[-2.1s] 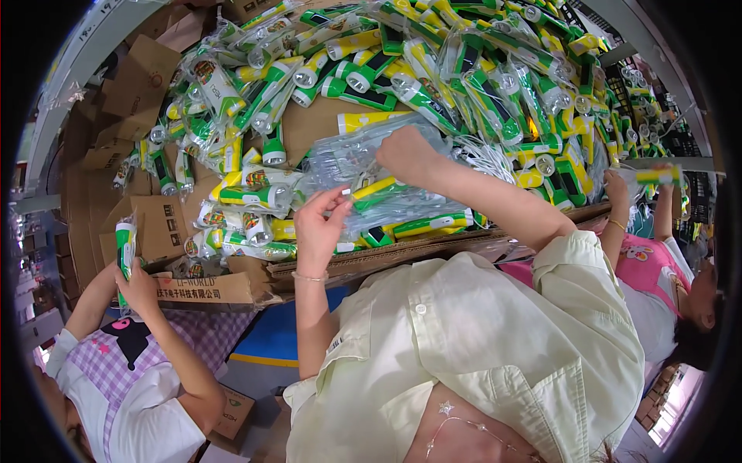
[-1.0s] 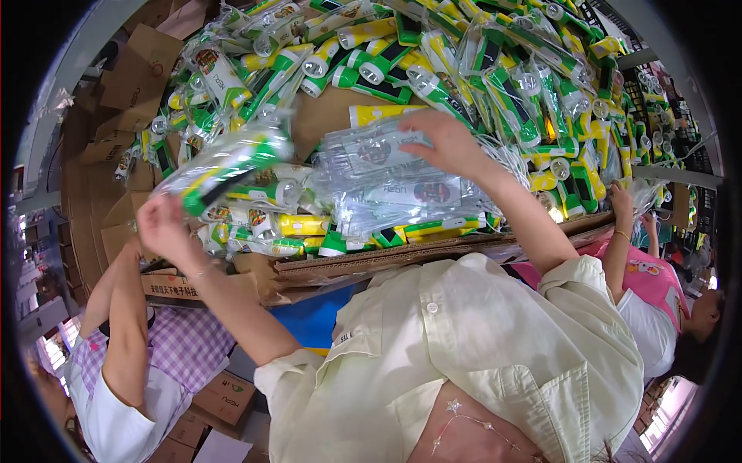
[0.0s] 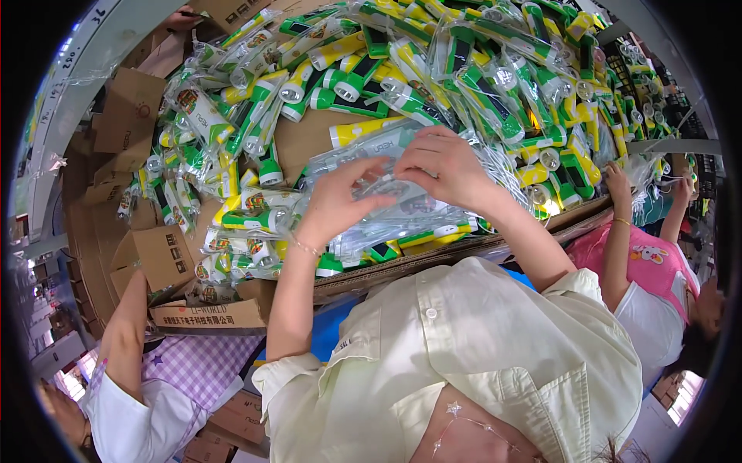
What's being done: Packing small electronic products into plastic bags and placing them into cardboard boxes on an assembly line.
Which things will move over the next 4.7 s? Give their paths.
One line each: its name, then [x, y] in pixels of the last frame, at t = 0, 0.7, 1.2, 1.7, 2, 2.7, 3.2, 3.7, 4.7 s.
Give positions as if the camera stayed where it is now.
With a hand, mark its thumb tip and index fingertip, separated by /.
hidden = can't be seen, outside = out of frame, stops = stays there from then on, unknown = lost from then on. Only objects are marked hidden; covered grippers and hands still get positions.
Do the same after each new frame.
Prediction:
green and yellow flashlight: [268, 161] [268, 161] [268, 161] [269, 167] [317, 158] [346, 227] [374, 206] [386, 201] [370, 207]
clear printed plastic bag: [377, 179] [380, 230] [355, 209] [375, 254] [380, 214] [392, 211] [391, 196] [393, 198] [385, 200]
left hand: [388, 198]/[381, 165] [340, 234]/[335, 230] [290, 247]/[280, 245] [310, 256]/[306, 258] [309, 238]/[306, 249] [324, 222]/[328, 211] [337, 206]/[333, 198] [332, 206]/[331, 202] [340, 204]/[333, 202]
right hand: [404, 178]/[403, 171] [415, 204]/[403, 207] [404, 196]/[406, 186] [264, 165]/[291, 157] [318, 155]/[333, 157] [378, 215]/[357, 193] [402, 205]/[392, 184] [519, 148]/[519, 140] [398, 187]/[393, 184]

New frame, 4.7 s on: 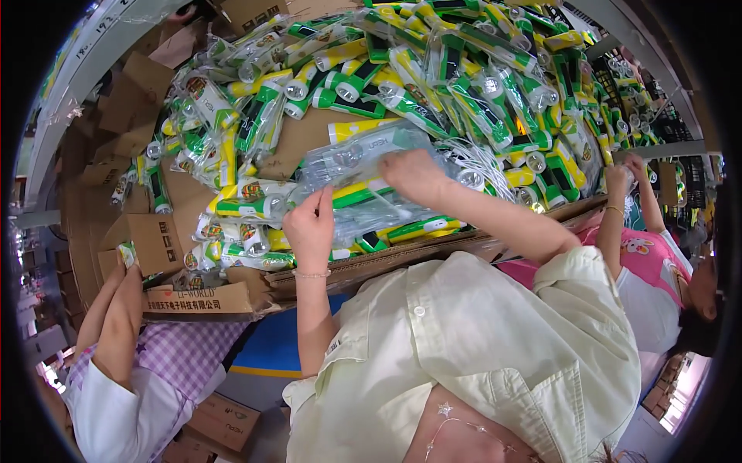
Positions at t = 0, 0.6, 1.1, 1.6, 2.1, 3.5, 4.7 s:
green and yellow flashlight: [363, 192] [389, 185] [410, 180] [399, 170] [239, 170] [187, 205] hidden
clear printed plastic bag: [377, 191] [388, 196] [399, 186] [388, 179] [233, 168] [185, 205] hidden
white cable: [357, 172] [349, 193] [348, 190] hidden hidden hidden hidden
clear printed plastic bag: hidden hidden hidden hidden [354, 155] [373, 189] [358, 217]
left hand: [333, 193]/[327, 192] [347, 193]/[343, 199] [345, 202]/[346, 203] [331, 201]/[334, 201] [181, 195]/[187, 197] [382, 180]/[378, 162] [298, 236]/[291, 241]
right hand: [390, 181]/[385, 178] [375, 203]/[364, 196] [357, 190]/[368, 186] [336, 199]/[332, 187] [381, 134]/[382, 127] [391, 170]/[389, 164] [299, 144]/[300, 136]

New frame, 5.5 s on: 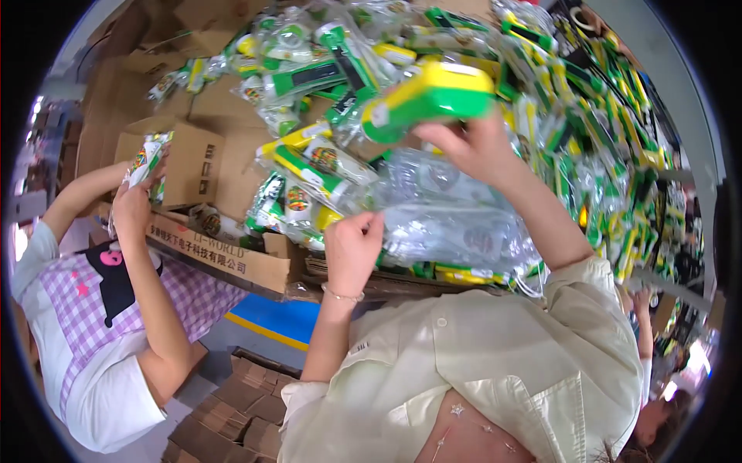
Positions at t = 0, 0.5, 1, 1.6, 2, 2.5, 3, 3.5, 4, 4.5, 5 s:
green and yellow flashlight: [427, 102] [442, 213] [462, 225] [465, 225] [467, 223] [442, 226] [457, 223] [429, 228] [228, 149] [198, 150] [198, 150]
clear printed plastic bag: [446, 235] [461, 237] [468, 227] [470, 230] [472, 227] [461, 229] [464, 227] [445, 234] [225, 147] [200, 150] [200, 150]
white cable: hidden hidden hidden [545, 257] [564, 259] [401, 242] [442, 201] [406, 210] hidden hidden hidden
clear printed plastic bag: hidden hidden hidden hidden hidden hidden hidden hidden hidden [438, 177] [450, 195]
left hand: [383, 213]/[372, 226] [407, 211]/[397, 221] [409, 210]/[404, 212] [414, 210]/[410, 211] [418, 207]/[410, 210] [417, 205]/[412, 202] [418, 216]/[419, 208] [389, 213]/[391, 216] [159, 144]/[163, 145] [254, 120]/[247, 117] [459, 215]/[462, 178]
right hand: [406, 138]/[411, 103] [449, 226]/[446, 200] [525, 228]/[528, 221] [546, 259]/[550, 253] [573, 258]/[575, 253] [456, 232]/[453, 222] [488, 218]/[486, 210] [429, 214]/[435, 207] [472, 190]/[475, 182] [458, 173]/[463, 165] [480, 204]/[478, 197]

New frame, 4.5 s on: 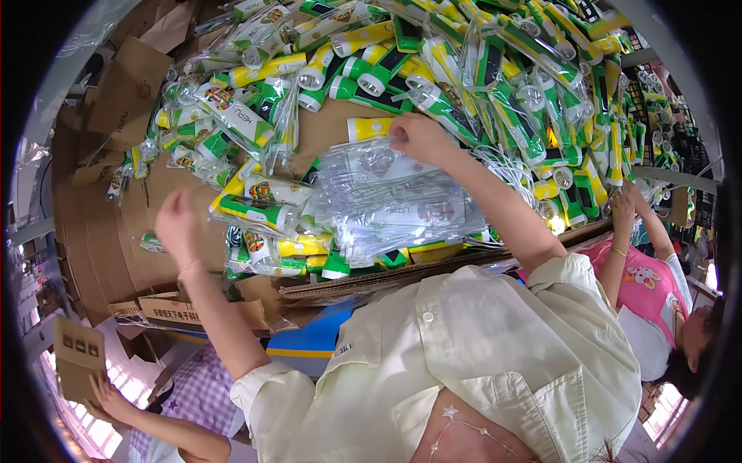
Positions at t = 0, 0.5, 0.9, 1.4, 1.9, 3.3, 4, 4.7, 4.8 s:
green and yellow flashlight: hidden hidden hidden hidden hidden [345, 101] [399, 203] [418, 199] [415, 200]
clear printed plastic bag: [377, 160] [392, 174] [407, 219] [396, 224] [404, 210] [416, 204] [401, 199] [416, 192] [414, 194]
white cable: hidden hidden hidden hidden hidden hidden hidden [521, 179] [540, 188]
left hand: [187, 193]/[183, 192] [399, 195]/[390, 155] [417, 216]/[410, 208] [369, 239]/[362, 237] [331, 235]/[327, 236] [350, 213]/[345, 214] [363, 215]/[361, 218] [365, 203]/[359, 202] [362, 205]/[355, 204]
right hand: [395, 146]/[396, 137] [414, 176]/[407, 170] [431, 213]/[429, 208] [450, 223]/[432, 222] [456, 190]/[444, 176] [343, 145]/[346, 104] [417, 209]/[399, 183] [527, 182]/[528, 176] [548, 170]/[545, 163]

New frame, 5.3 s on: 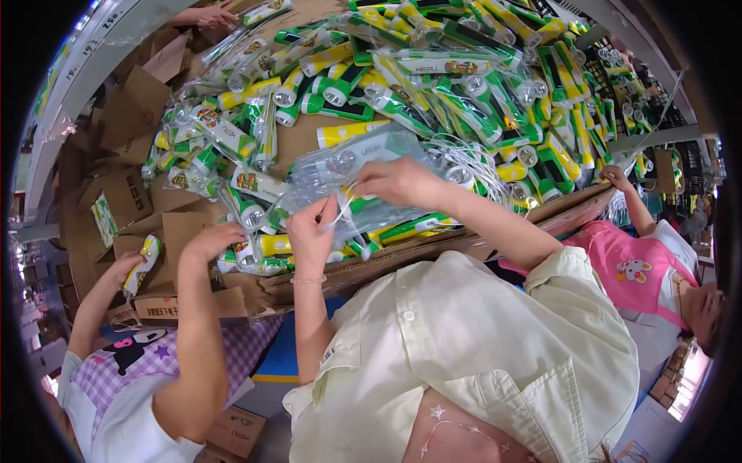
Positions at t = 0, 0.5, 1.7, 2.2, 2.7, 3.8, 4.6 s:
green and yellow flashlight: [365, 194] [374, 189] [211, 162] [202, 169] hidden hidden hidden
clear printed plastic bag: [377, 194] [382, 190] [207, 158] [200, 167] hidden hidden hidden
white cable: [343, 206] [364, 179] hidden hidden hidden hidden hidden
green and yellow flashlight: [337, 108] [337, 108] [337, 108] [337, 108] [337, 108] [337, 108] [335, 130]
clear printed plastic bag: hidden hidden hidden [351, 170] [353, 171] [354, 196] [377, 208]
left hand: [333, 197]/[331, 203] [338, 206]/[341, 199] [143, 173]/[148, 178] [183, 163]/[180, 160] [352, 165]/[349, 155] [288, 219]/[283, 219] [310, 205]/[303, 207]
right hand: [373, 190]/[368, 188] [403, 169]/[401, 163] [375, 137]/[375, 130] [356, 151]/[356, 142] [363, 158]/[360, 151] [414, 193]/[407, 187] [338, 134]/[343, 118]

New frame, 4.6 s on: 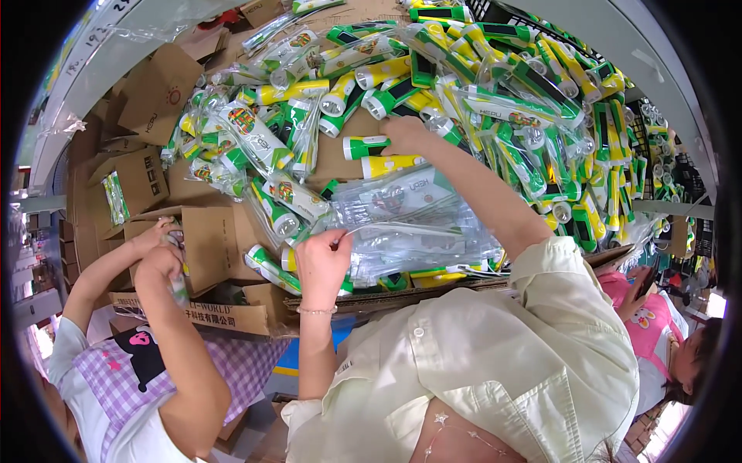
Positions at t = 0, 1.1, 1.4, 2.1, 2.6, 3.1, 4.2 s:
green and yellow flashlight: [377, 146] [419, 225] [421, 220] [422, 221] [412, 221] [406, 223] [325, 204]
clear printed plastic bag: [412, 241] [417, 225] [420, 219] [421, 218] [417, 218] [412, 220] [332, 200]
white cable: hidden hidden [497, 193] [530, 202] [414, 198] [385, 217] hidden
left hand: [349, 233]/[340, 232] [375, 226]/[367, 216] [366, 224]/[359, 218] [374, 223]/[365, 225] [373, 221]/[362, 225] [370, 232]/[372, 225] [242, 216]/[244, 219]
right hand: [381, 152]/[387, 134] [442, 218]/[434, 200] [507, 190]/[511, 189] [555, 190]/[552, 171] [444, 205]/[438, 202] [415, 214]/[411, 204] [427, 161]/[424, 149]

